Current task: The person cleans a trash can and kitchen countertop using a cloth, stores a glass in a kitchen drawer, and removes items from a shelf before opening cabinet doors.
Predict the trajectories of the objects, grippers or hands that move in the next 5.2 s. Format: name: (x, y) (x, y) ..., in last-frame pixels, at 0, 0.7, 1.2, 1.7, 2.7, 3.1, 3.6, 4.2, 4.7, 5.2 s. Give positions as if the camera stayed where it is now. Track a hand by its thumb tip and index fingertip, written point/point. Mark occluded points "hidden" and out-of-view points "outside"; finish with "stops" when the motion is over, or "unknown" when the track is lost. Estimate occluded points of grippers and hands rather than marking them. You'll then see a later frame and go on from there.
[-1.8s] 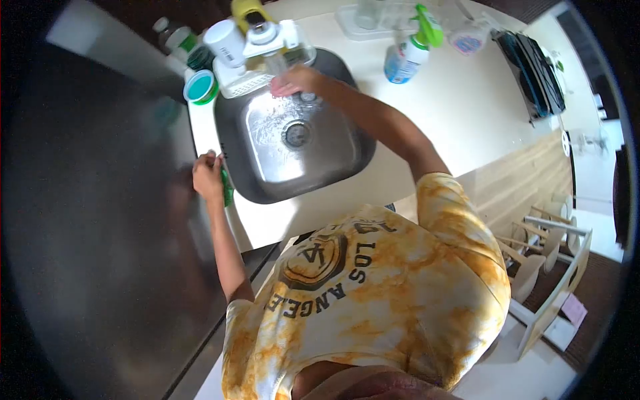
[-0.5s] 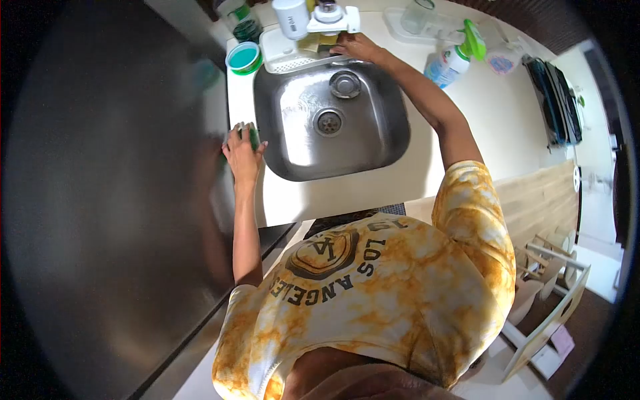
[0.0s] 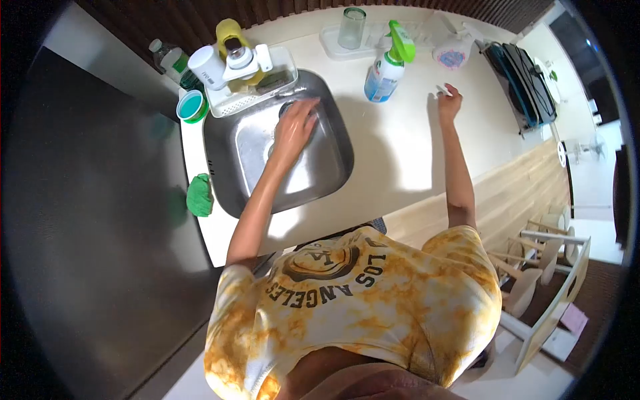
clear drinking glass: (351, 28) (351, 28) (318, 22) (375, 60) (337, 136) (323, 164) (411, 177) (553, 128) (549, 153) (504, 165)
white kitchen drawer: hidden hidden hidden hidden hidden hidden (493, 158) (503, 149) (509, 175) (511, 191)
left hand: (313, 116)/(317, 101) (311, 67)/(305, 61) (306, 25)/(274, 32) (322, 85)/(295, 82) (298, 162)/(274, 147) (270, 145)/(251, 136) (329, 173)/(305, 165) (498, 129)/(481, 107) (514, 169)/(503, 151) (480, 181)/(470, 165)
right hand: (439, 92)/(446, 85) (445, 63)/(457, 56) (461, 59)/(478, 56) (439, 101)/(432, 95) unknown

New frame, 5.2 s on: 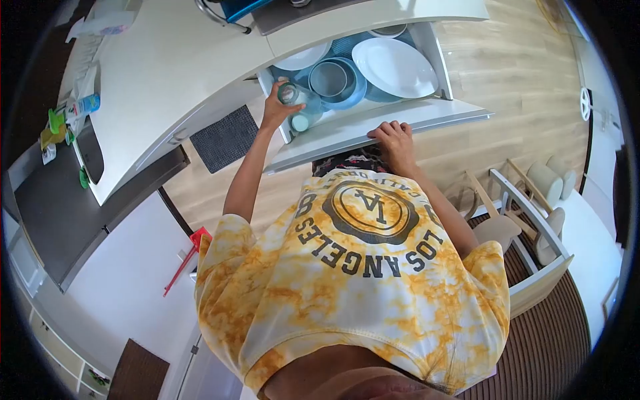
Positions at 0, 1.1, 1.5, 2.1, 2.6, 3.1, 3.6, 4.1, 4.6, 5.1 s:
clear drinking glass: (294, 97) (337, 60) hidden hidden hidden hidden hidden hidden hidden hidden
spray bottle with green trigger: (79, 108) (79, 108) (79, 108) (79, 108) (79, 108) (79, 108) (79, 108) (79, 108) outside hidden
white kitchen drawer: (378, 130) (390, 144) (390, 144) (390, 144) (379, 133) (353, 101) (399, 61) (399, 61) hidden hidden
white oval plate: (395, 68) (395, 68) (408, 67) (398, 75) (399, 64) (399, 64) hidden hidden hidden hidden
left hand: (306, 106)/(289, 82) (341, 70)/(327, 50) (362, 57)/(352, 42) (356, 56)/(352, 44) (310, 108)/(305, 93) (276, 126)/(233, 111) (334, 72)/(329, 49) (215, 25)/(169, 23) unknown
right hand: (380, 143)/(374, 135) (359, 72)/(356, 68) (408, 70)/(409, 54) (422, 69)/(423, 64) (438, 116)/(446, 102) (449, 72)/(445, 69) (476, 57)/(470, 52) outside unknown

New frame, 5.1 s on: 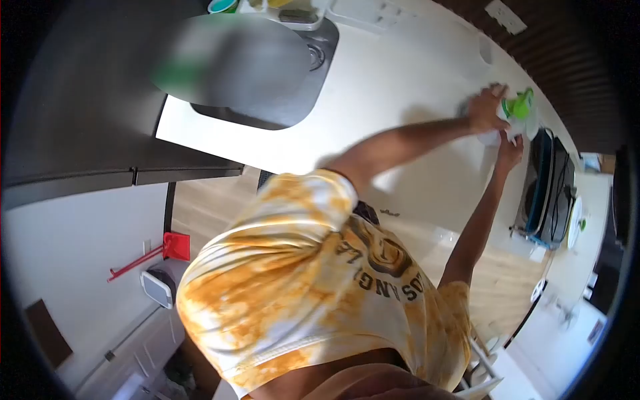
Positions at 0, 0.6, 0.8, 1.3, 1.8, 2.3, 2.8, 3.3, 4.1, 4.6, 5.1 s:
green cloth: (178, 75) (204, 70) (337, 92) (501, 200) (505, 142) (505, 150) (482, 192) (485, 168) (473, 74) (451, 95) (349, 58)
spray bottle with green trigger: (510, 107) (479, 108) (479, 108) (479, 108) (459, 93) (480, 111) (506, 138) stops
white spray bottle with pink label: (522, 128) (495, 120) (487, 118) (487, 118) (487, 118) (487, 118) (490, 151) (479, 98) (492, 120) stops
left hand: (500, 123)/(498, 90) (193, 65)/(194, 63) (284, 65)/(288, 60) (490, 177)/(497, 172) (454, 117)/(451, 91) (468, 130)/(470, 100) (483, 165)/(485, 133) (479, 114)/(473, 87) (384, 50)/(393, 34) (378, 45)/(387, 32) (296, 30)/(302, 19)
right hand: (500, 127)/(516, 131) (397, 119)/(401, 111) (361, 104)/(370, 90) (521, 218)/(523, 212) (491, 117)/(503, 120) (481, 154)/(491, 144) (470, 174)/(484, 174) (475, 153)/(488, 154) (459, 57)/(462, 50) (441, 83)/(455, 79) (324, 43)/(342, 33)

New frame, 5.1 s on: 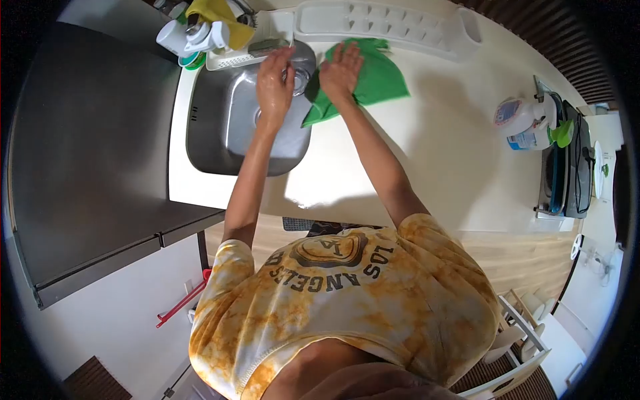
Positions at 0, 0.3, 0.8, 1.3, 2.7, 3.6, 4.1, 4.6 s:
green cloth: (362, 80) (361, 112) (347, 177) (178, 158) (223, 133) (220, 120) (226, 131) (211, 114)
left hand: (291, 66)/(295, 50) (295, 121)/(299, 107) (231, 215)/(231, 205) (180, 193)/(169, 185) (215, 112)/(218, 111) (201, 110)/(207, 107) (209, 96)/(216, 94) (189, 107)/(188, 100)
right hand: (325, 61)/(342, 45) (347, 109)/(347, 88) (318, 188)/(318, 164) (172, 176)/(165, 160) (210, 96)/(215, 91) (210, 106)/(219, 105) (206, 123)/(213, 94) (220, 120)/(224, 116)

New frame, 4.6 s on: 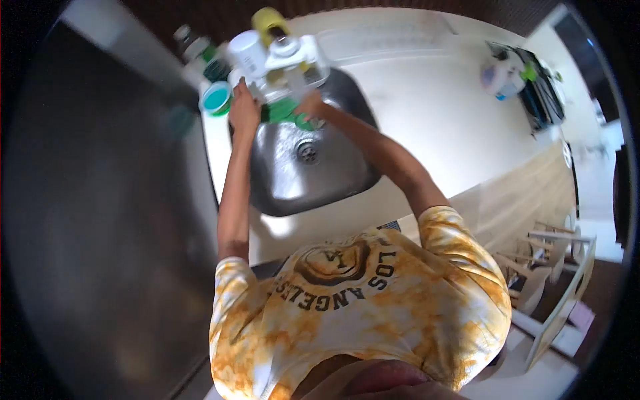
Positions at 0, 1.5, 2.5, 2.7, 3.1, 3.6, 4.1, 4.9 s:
green cloth: (285, 111) (296, 129) (265, 157) (221, 208) (238, 211) (232, 210) (231, 201) (477, 124)
metal sink strainer: (310, 117) (310, 117) (310, 117) (310, 117) (310, 117) (305, 152) stops
left hand: (255, 101)/(250, 91) (311, 102)/(310, 103) (233, 131)/(242, 148) (210, 163)/(212, 178) (241, 190)/(224, 185) (246, 224)/(227, 215) (245, 209)/(215, 198) (491, 127)/(481, 106)
right hand: (294, 122)/(296, 116) (295, 151)/(297, 151) (293, 165)/(283, 129) (295, 148)/(283, 128) (318, 139)/(312, 126) (316, 172)/(303, 158) (330, 148)/(297, 137) (496, 192)/(495, 186)

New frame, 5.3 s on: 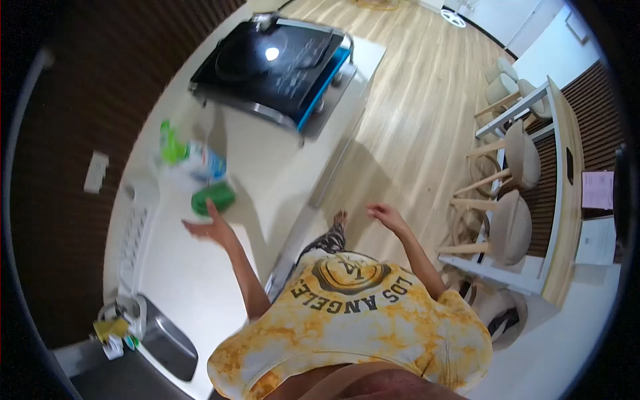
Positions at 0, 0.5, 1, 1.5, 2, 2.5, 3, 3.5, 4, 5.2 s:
cream cabinet door with metal handle: hidden hidden hidden hidden hidden hidden outside outside outside (457, 6)
left hand: (218, 194)/(194, 210) (382, 162)/(377, 162) (381, 95)/(380, 103) outside outside outside outside outside outside outside
right hand: (370, 211)/(368, 207) (439, 161)/(430, 161) (464, 81)/(462, 85) (425, 36)/(426, 39) outside (411, 8)/(411, 9) outside outside outside outside

